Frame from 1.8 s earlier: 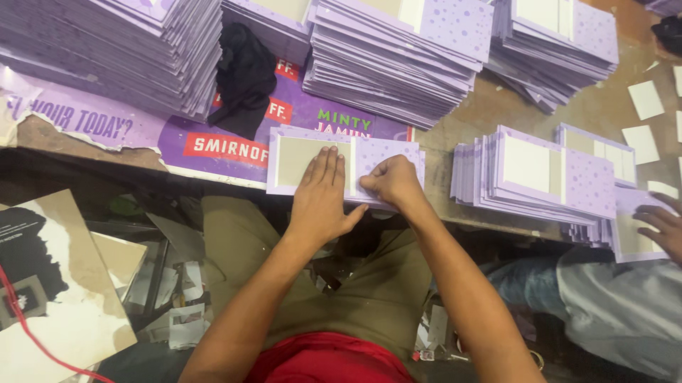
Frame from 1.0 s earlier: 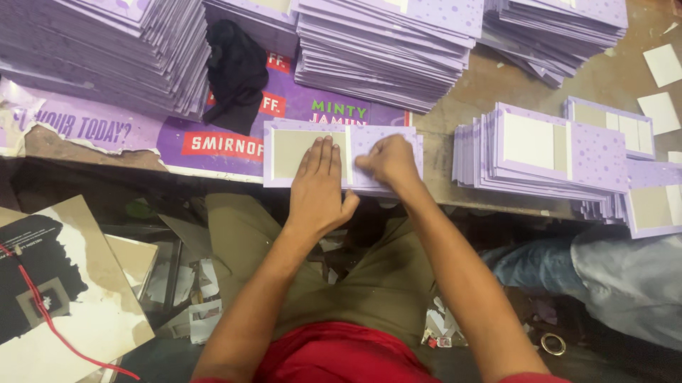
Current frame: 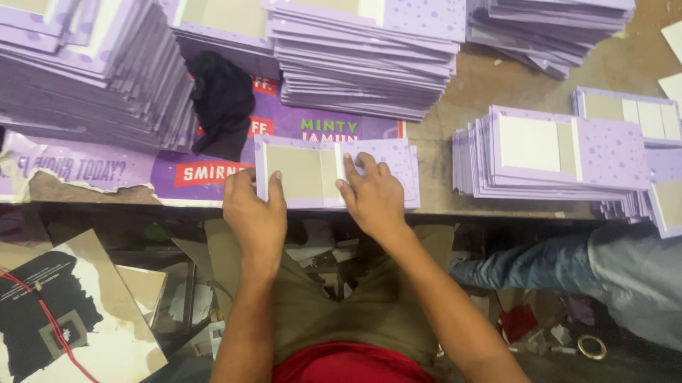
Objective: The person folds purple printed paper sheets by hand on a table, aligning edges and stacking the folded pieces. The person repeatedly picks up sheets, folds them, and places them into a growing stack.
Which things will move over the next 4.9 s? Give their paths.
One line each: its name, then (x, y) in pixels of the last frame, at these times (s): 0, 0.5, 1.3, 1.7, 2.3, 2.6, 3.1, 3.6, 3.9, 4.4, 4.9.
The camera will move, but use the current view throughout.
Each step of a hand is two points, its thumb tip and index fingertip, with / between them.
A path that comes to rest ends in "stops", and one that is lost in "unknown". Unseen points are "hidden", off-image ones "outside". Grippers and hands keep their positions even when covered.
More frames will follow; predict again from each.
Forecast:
purple dotted folding card with red lettering: (337, 176) (344, 175) (344, 176) (325, 177) (345, 176) (348, 178) (346, 185) (356, 202) (360, 201) (343, 222) (366, 245)
left hand: (275, 174)/(259, 172) (311, 165)/(308, 162) (316, 168)/(312, 165) (261, 181)/(256, 169) (268, 188)/(257, 174) (355, 202)/(352, 155) (366, 162)/(356, 141) (364, 182)/(373, 150) (353, 183)/(344, 148) (335, 186)/(336, 176) (321, 206)/(336, 203)
right hand: (340, 184)/(347, 159) (347, 179)/(344, 160) (354, 193)/(343, 162) (365, 180)/(383, 148) (409, 193)/(416, 184) (390, 190)/(391, 179) (433, 197)/(408, 168) (379, 201)/(366, 180) (410, 198)/(416, 181) (383, 222)/(383, 210) (384, 278)/(395, 269)

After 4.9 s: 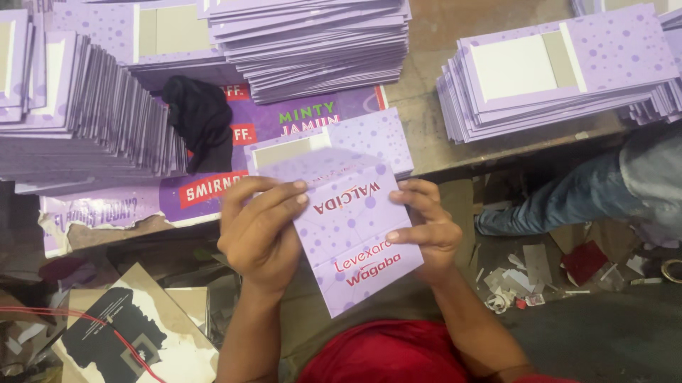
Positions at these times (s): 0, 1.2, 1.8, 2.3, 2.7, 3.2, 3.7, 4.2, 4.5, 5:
purple dotted folding card with red lettering: (350, 226) (335, 141) (339, 141) (345, 157) (342, 185) (298, 59) outside outside stops
thin pile of purple cards with grey panel: (328, 144) (328, 144) (328, 144) (328, 144) (328, 144) (328, 144) (328, 144) (310, 142) (309, 149) (307, 158)
left hand: (292, 201)/(301, 196) (329, 172)/(313, 170) (319, 191)/(320, 169) (306, 195)/(313, 178) (310, 204)/(324, 178) (252, 76)/(259, 54) (264, 24)/outside (275, 149)/(243, 151) (248, 142)/(236, 163) (249, 171)/(233, 149)
right hand: (383, 251)/(389, 240) (349, 130)/(362, 150) (367, 189)/(364, 186) (372, 199)/(373, 192) (487, 195)/(420, 152) (388, 65)/(396, 34) outside (360, 136)/(382, 127) (357, 144)/(376, 136) (389, 156)/(401, 122)

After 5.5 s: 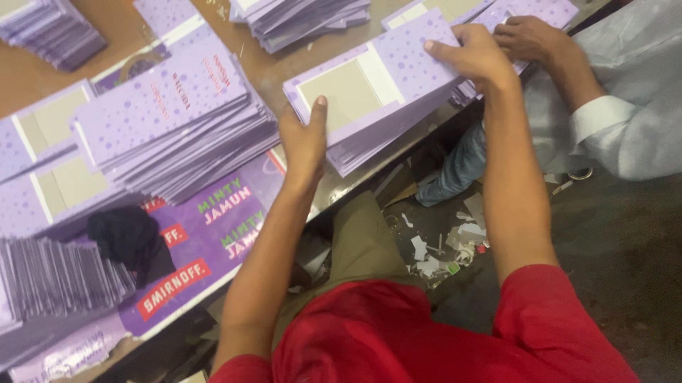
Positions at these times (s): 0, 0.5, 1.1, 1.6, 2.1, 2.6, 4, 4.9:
thin pile of purple cards with grey panel: (375, 79) (384, 83) (380, 85) (395, 89) stops
left hand: (321, 99)/(312, 93) (335, 110)/(319, 114) (324, 114)/(296, 109) (296, 154)/(274, 144) (254, 205)/(251, 214) (250, 204)/(248, 216) (259, 215)/(255, 212) (254, 221)/(252, 225)
right hand: (426, 49)/(430, 50) (426, 55)/(442, 50) (428, 38)/(421, 57) (488, 50)/(498, 28) (323, 249)/(312, 232) (293, 211)/(293, 205) (288, 187)/(289, 183) (280, 195)/(290, 184)

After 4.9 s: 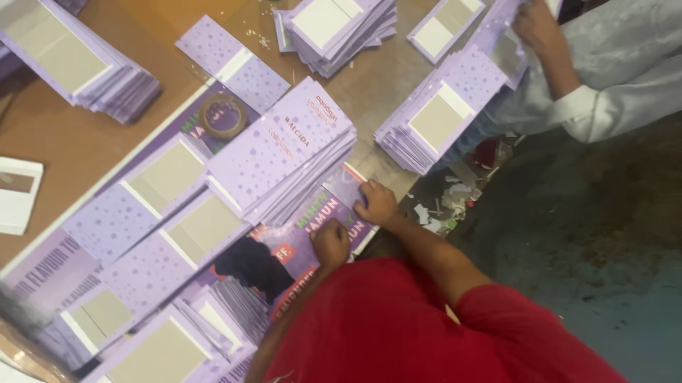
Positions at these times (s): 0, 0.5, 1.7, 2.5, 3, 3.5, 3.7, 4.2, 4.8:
purple dotted folding card with red lettering: (279, 144) (279, 144) (310, 147) (336, 188) (364, 221) hidden hidden hidden hidden
thick stack of purple cards: (286, 155) (286, 155) (312, 155) (325, 182) (350, 201) (355, 206) (350, 207) (344, 206) (354, 208)
left hand: (344, 228)/(342, 232) (370, 171)/(365, 166) (309, 126)/(295, 130) (333, 187)/(301, 142) (358, 227)/(336, 167) (367, 235)/(353, 180) (367, 232)/(352, 180) (365, 228)/(347, 178) (380, 245)/(366, 194)
right hand: (357, 201)/(363, 190) (351, 208)/(355, 188) (310, 157)/(301, 155) (334, 196)/(318, 188) (380, 214)/(343, 203) (396, 210)/(362, 198) (387, 210)/(366, 201) (378, 213)/(377, 215) (365, 208)/(382, 193)

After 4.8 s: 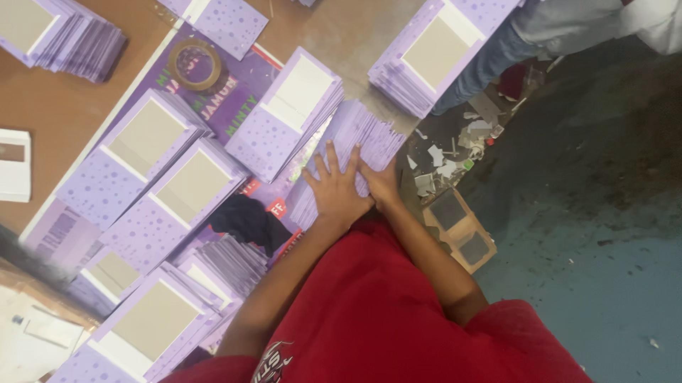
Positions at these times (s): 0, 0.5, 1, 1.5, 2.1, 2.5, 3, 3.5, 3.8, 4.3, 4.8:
thick stack of purple cards: (343, 162) (335, 161) (327, 166) (336, 179) (346, 181) (342, 176) (339, 177) (361, 158) (340, 167) (327, 153) (327, 167)
left hand: (374, 200)/(354, 145) (366, 188)/(334, 139) (365, 197)/(329, 153) (363, 191)/(321, 152) (367, 192)/(322, 150) (367, 196)/(343, 144) (368, 197)/(344, 151) (374, 218)/(313, 188) (361, 205)/(304, 182) (357, 206)/(295, 183) (426, 261)/(362, 258)
right hand: (358, 161)/(379, 143) (359, 143)/(375, 109) (330, 157)/(325, 123) (347, 168)/(332, 128) (376, 183)/(359, 159) (362, 178)/(359, 170) (356, 183)/(336, 173) (377, 180)/(354, 152) (360, 183)/(346, 165) (363, 173)/(340, 148) (366, 186)/(338, 157)

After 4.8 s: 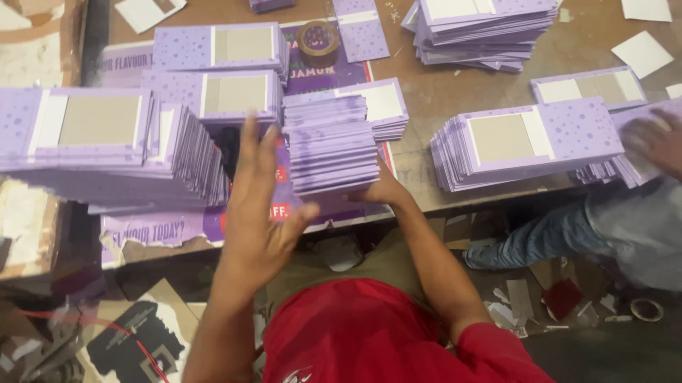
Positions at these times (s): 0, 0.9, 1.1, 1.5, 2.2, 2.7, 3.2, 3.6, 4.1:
thick stack of purple cards: (330, 151) (328, 168) (329, 172) (325, 161) (326, 153) (341, 174) (330, 169) (334, 166) (336, 168)
left hand: (319, 211)/(269, 135) (382, 106)/(338, 41) (385, 114)/(356, 66) (335, 122)/(309, 63) (324, 214)/(305, 154) (356, 202)/(341, 124) (341, 196)/(340, 132) (331, 198)/(326, 135) (321, 163)/(291, 114)
right hand: (347, 198)/(345, 153) (338, 207)/(357, 131) (337, 207)/(356, 130) (337, 207)/(354, 134) (341, 200)/(354, 138) (373, 199)/(349, 173) (366, 211)/(380, 194) (348, 161)/(357, 126) (350, 200)/(339, 135)

